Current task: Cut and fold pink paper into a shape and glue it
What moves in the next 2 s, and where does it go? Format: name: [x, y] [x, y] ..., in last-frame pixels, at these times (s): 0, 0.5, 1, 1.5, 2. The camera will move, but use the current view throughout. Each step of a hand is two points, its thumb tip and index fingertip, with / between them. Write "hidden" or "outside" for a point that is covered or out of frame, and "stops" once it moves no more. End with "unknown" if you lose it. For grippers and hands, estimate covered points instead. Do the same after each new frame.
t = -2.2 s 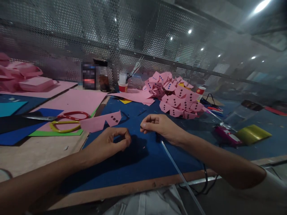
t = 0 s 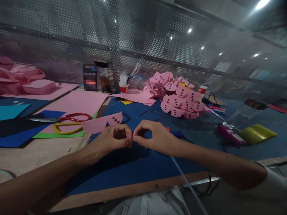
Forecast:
tiny dark blue sticker dot: [133, 139] [133, 136] [132, 140] [137, 135] [135, 138]
left hand: [135, 142]/[130, 141] [133, 138]/[129, 137] [136, 144]/[128, 141] [136, 136]/[133, 140] [137, 139]/[133, 141]
right hand: [136, 138]/[135, 139] [136, 135]/[136, 136] [136, 138]/[135, 139] [141, 134]/[140, 135] [138, 137]/[138, 138]

